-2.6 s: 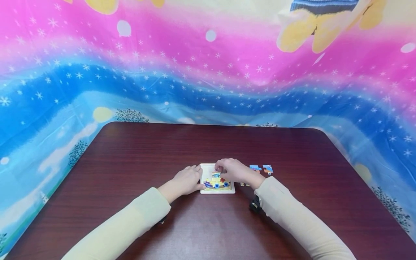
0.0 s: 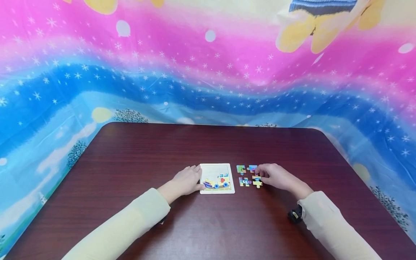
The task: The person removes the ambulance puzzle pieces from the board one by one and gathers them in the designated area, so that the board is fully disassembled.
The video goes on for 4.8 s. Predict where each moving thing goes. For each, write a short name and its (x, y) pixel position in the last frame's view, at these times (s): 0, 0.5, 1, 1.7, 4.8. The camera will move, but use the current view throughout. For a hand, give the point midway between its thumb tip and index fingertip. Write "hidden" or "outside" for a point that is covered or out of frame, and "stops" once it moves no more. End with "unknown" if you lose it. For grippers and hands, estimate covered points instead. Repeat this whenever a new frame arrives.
right hand: (261, 177) (261, 178) (261, 178) (250, 172) (226, 178)

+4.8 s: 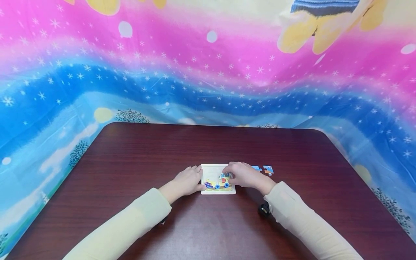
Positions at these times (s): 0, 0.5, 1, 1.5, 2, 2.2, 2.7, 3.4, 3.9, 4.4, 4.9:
puzzle piece with red cross: (225, 178) (230, 175) (242, 172) (258, 172) (269, 177) (271, 180) stops
right hand: (228, 178) (233, 175) (245, 172) (262, 173) (272, 178) (274, 181) (275, 183) (276, 183) (272, 180) (249, 175) (224, 178)

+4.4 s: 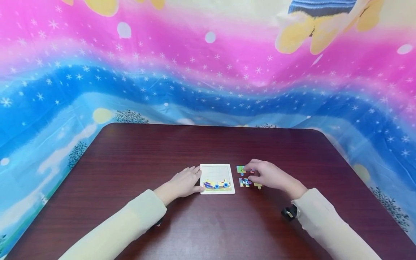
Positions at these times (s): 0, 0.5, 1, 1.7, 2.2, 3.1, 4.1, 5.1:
yellow corner puzzle piece with purple stripe: (208, 186) (208, 186) (208, 186) (208, 185) (208, 184) (208, 184) (235, 182) (247, 197)
right hand: (248, 175) (223, 178) (211, 186) (211, 187) (212, 183) (212, 183) (240, 180) (252, 195)

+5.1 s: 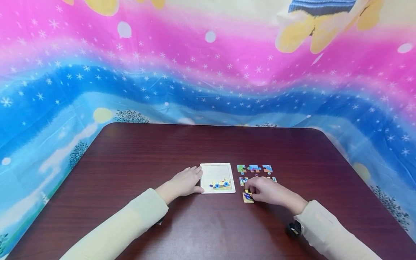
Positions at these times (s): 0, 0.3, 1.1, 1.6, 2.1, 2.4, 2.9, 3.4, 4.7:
yellow edge puzzle piece with blue wheel: (217, 186) (217, 186) (217, 186) (217, 186) (217, 186) (217, 186) (217, 185) (217, 184) (245, 180)
right hand: (252, 194) (252, 194) (239, 186) (227, 184) (221, 187) (221, 188) (223, 187) (224, 185) (251, 180)

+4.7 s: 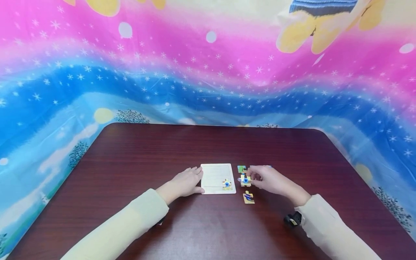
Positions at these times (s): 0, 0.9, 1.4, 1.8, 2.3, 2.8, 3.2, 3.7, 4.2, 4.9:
yellow edge puzzle piece with blue wheel: (245, 181) (263, 196) stops
right hand: (252, 181) (269, 195) (269, 195) (269, 196) (264, 189) (244, 182) (234, 185) (231, 189) stops

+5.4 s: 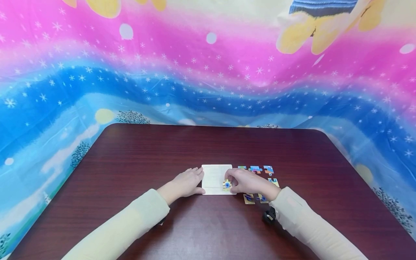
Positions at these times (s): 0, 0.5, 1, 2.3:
yellow corner puzzle piece with blue wheel: (228, 184) (228, 185) (240, 182) hidden
right hand: (230, 188) (230, 187) (243, 183) unknown

